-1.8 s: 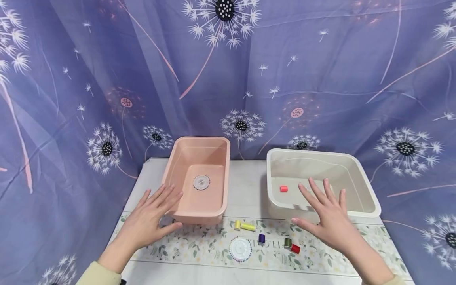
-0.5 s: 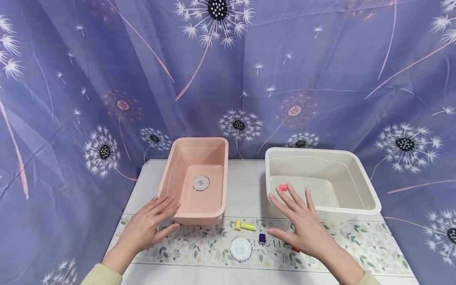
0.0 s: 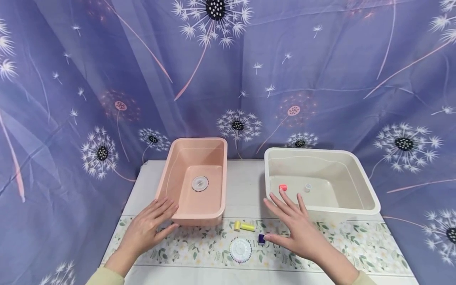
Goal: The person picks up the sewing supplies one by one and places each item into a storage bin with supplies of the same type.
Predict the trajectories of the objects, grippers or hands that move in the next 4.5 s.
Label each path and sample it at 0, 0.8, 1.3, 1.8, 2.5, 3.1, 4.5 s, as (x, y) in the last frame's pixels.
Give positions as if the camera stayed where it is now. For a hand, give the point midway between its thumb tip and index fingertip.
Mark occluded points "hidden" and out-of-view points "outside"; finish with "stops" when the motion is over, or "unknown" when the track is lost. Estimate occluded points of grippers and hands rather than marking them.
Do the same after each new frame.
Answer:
right hand: (266, 218) (249, 238) (244, 243) (238, 247) (239, 253) (239, 254) (237, 250)

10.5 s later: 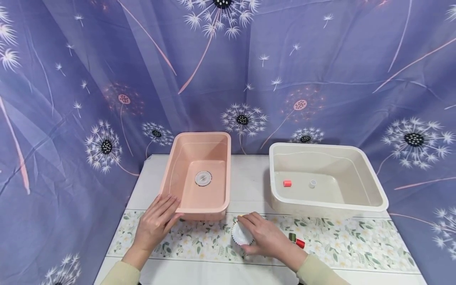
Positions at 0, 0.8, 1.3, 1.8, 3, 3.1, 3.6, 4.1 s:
white round pin wheel with coloured pin heads: (242, 234) (248, 217) (241, 203) (232, 192) (208, 167) (206, 167) (199, 166) (196, 169)
right hand: (241, 232) (247, 216) (240, 204) (232, 191) (209, 167) (207, 165) (200, 165) (198, 169)

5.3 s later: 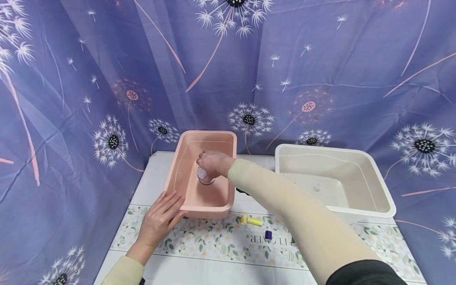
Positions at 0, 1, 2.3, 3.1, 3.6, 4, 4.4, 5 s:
white round pin wheel with coloured pin heads: (203, 173) (211, 190) stops
right hand: (205, 172) (214, 165) (228, 171) (243, 181) (249, 188) (251, 191) (255, 197) (267, 204)

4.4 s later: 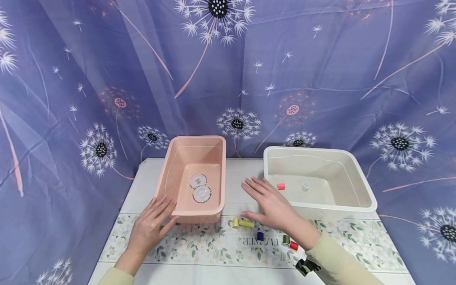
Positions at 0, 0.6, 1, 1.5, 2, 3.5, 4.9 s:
left hand: (178, 210) (181, 208) (182, 209) (189, 215) (195, 221) (231, 248) (239, 239)
right hand: (244, 198) (257, 205) (266, 207) (282, 204) (303, 202) (330, 207) (336, 211)

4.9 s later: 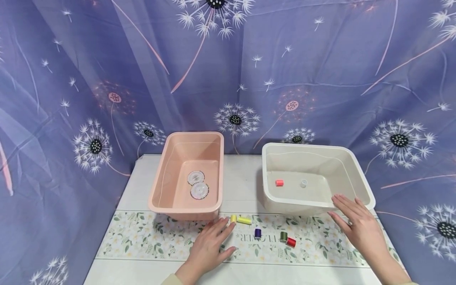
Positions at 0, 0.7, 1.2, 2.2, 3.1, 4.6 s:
short yellow thread spool: (233, 219) (233, 219) (233, 219) hidden (235, 223) (237, 228)
left hand: (237, 236) (239, 235) (241, 230) (242, 223) (239, 224) (242, 227)

